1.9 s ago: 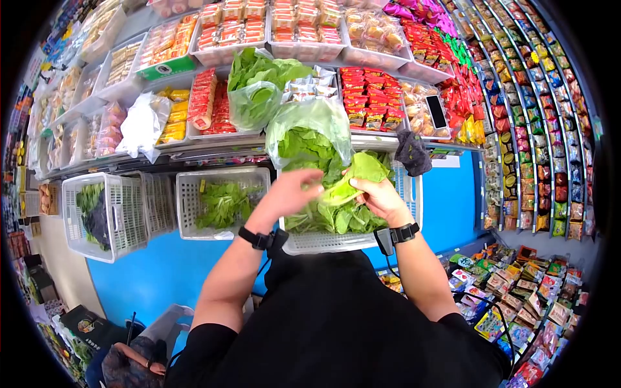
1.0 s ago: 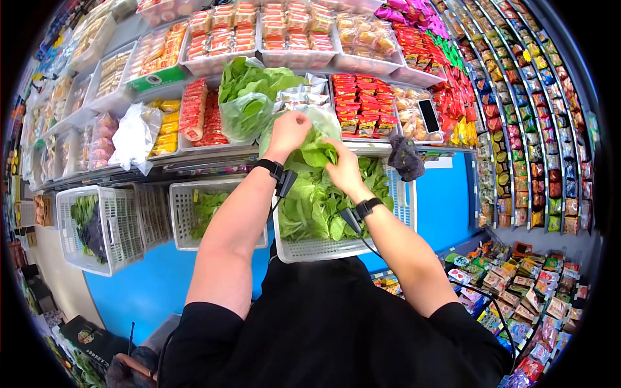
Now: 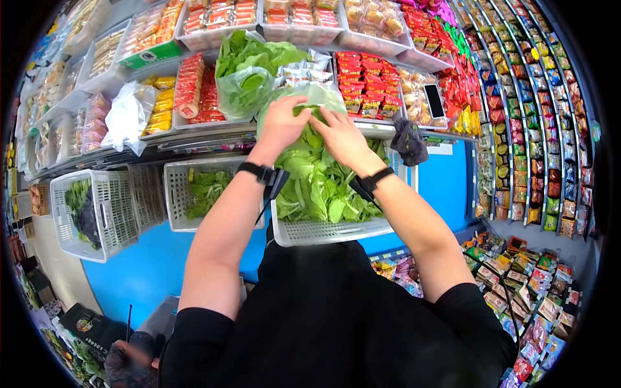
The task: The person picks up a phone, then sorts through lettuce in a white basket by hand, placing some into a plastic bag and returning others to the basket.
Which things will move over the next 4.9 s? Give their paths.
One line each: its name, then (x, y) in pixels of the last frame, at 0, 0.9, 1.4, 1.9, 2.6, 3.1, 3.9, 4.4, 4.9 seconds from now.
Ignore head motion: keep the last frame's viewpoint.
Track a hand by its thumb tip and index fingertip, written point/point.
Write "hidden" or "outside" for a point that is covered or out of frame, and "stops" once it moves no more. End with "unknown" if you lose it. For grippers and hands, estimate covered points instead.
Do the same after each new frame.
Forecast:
small ruffled lettuce sprig: hidden hidden hidden hidden (382, 190) (391, 186) (281, 192) hidden hidden
left hand: (308, 106)/(304, 97) (279, 216)/(272, 207) (289, 233)/(270, 231) (284, 239)/(266, 232) (334, 217)/(329, 213) (379, 198)/(376, 187) (280, 228)/(286, 226) (251, 215)/(228, 212) (363, 227)/(360, 223)
right hand: (329, 134)/(315, 115) (371, 183)/(383, 171) (372, 184)/(382, 173) (379, 184)/(382, 167) (395, 174)/(393, 173) (406, 176)/(401, 174) (393, 177)/(387, 178) (396, 173)/(393, 172) (379, 190)/(376, 174)

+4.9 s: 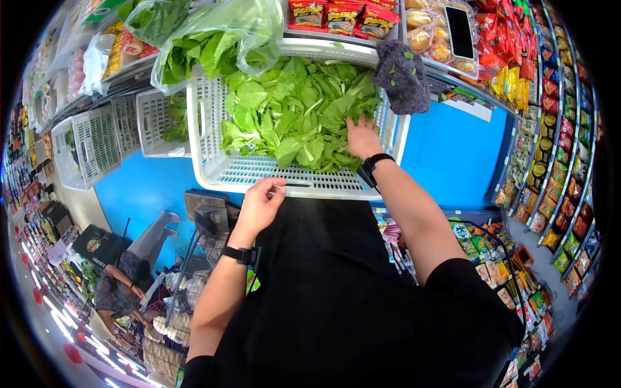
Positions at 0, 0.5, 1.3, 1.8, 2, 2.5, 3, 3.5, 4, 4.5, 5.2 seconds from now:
lettuce sprig with two leaves: hidden hidden (336, 164) (294, 127) (263, 123) (245, 121) hidden hidden hidden hidden hidden
long-stemmed lettuce sprig: hidden hidden hidden hidden hidden hidden (337, 147) (302, 125) (259, 138) hidden hidden
left hand: (283, 187)/(283, 181) (285, 189)/(286, 185) (315, 166)/(321, 144) (292, 153)/(300, 152) (263, 147)/(270, 145) (255, 167)/(256, 159) (268, 167)/(269, 160) (310, 173)/(308, 154) (259, 159)/(252, 146) (261, 182)/(261, 173) (262, 188)/(262, 181)
right hand: (351, 137)/(351, 113) (361, 142)/(354, 129) (342, 136)/(325, 124) (362, 104)/(359, 101) (356, 114)/(361, 108) (354, 147)/(361, 130) (344, 155)/(344, 150) (314, 154)/(308, 148) (334, 122)/(335, 120) (353, 134)/(365, 121) (350, 138)/(364, 119)

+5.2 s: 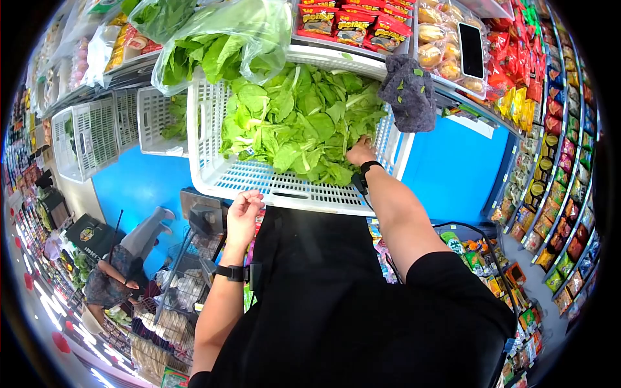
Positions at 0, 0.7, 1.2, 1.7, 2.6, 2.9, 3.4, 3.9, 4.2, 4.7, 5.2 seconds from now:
yellowish lettuce sprig: hidden hidden (274, 101) (280, 175) (197, 152) (182, 155) (200, 145) (216, 148) (163, 136) hidden hidden
left hand: (259, 198)/(259, 190) (268, 195)/(268, 189) (258, 200)/(260, 194) (257, 166)/(257, 140) (200, 165)/(211, 157) (187, 164)/(192, 166) (213, 171)/(193, 155) (226, 183)/(194, 157) (172, 164)/(149, 150) (178, 172)/(173, 162) (258, 183)/(260, 172)
right hand: (351, 150)/(367, 132) (351, 143)/(351, 136) (272, 108)/(271, 103) (291, 167)/(301, 160) (298, 135)/(296, 133) (310, 138)/(309, 136) (314, 140)/(314, 139) (277, 161)/(277, 155) (323, 143)/(325, 140) (350, 112)/(347, 95) (298, 173)/(291, 165)

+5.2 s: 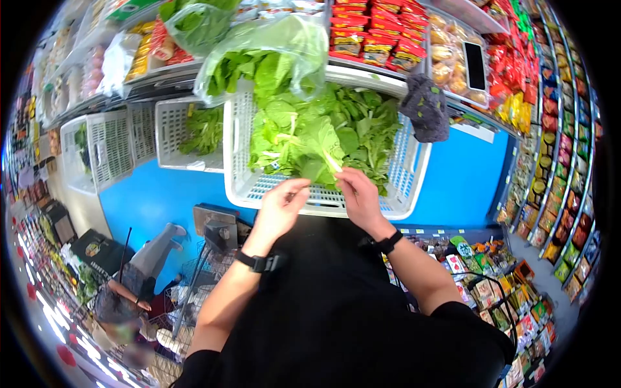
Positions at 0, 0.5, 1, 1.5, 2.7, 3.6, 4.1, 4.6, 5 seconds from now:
round-leaved lettuce sprig: (321, 147) (316, 124) (241, 149) (199, 152) hidden hidden hidden hidden hidden
large lettuce plant with white stem: hidden hidden hidden hidden hidden (365, 148) (353, 146) (368, 149) (340, 152)
left hand: (306, 191)/(306, 180) (308, 177)/(310, 166) (264, 176)/(270, 180) (191, 167)/(205, 162) (272, 200)/(274, 197) (311, 192)/(313, 187) (368, 197)/(351, 168) (380, 232)/(398, 218) (353, 215)/(345, 189)
right hand: (343, 180)/(337, 174) (314, 169)/(307, 169) (288, 186)/(287, 184) (364, 167)/(366, 166) (376, 168)/(381, 161) (398, 171)/(399, 172) (380, 183)/(365, 176) (373, 192)/(359, 179) (361, 195)/(338, 197)

